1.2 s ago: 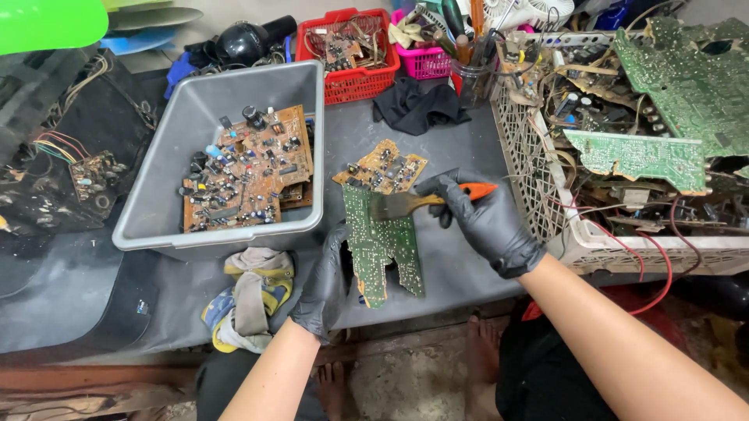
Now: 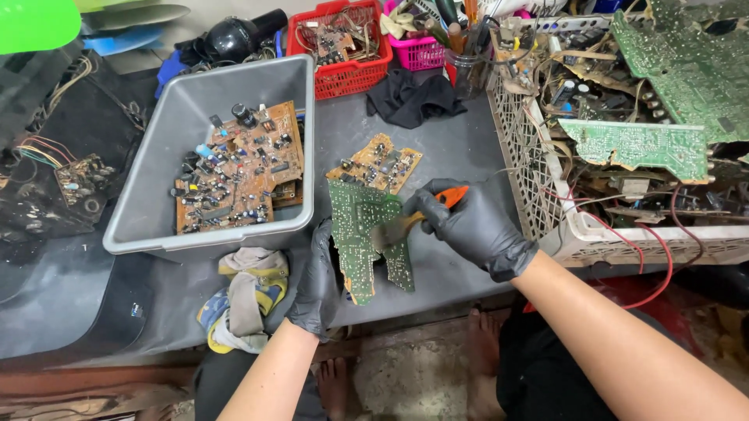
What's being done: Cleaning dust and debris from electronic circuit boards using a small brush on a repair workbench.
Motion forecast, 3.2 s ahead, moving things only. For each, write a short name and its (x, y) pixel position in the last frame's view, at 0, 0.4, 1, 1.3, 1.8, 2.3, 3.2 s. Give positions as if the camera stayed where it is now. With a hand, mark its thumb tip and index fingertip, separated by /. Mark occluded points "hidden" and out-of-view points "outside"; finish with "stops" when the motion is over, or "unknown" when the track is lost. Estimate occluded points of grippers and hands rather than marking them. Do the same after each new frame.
small brush with orange handle: (415, 218) (432, 212) (415, 229) (399, 237) (419, 228) (399, 241) (410, 255)
left hand: (327, 236)/(349, 211) (315, 234)/(332, 212) (331, 230)/(348, 209) (314, 243)/(335, 219) (318, 228)/(340, 215) (312, 225)/(333, 213) (316, 220)/(338, 214)
right hand: (417, 194)/(409, 207) (426, 191)/(419, 205) (414, 207)/(406, 220) (404, 213)/(394, 223) (413, 206)/(406, 221) (392, 232)/(386, 232) (403, 241)/(404, 254)

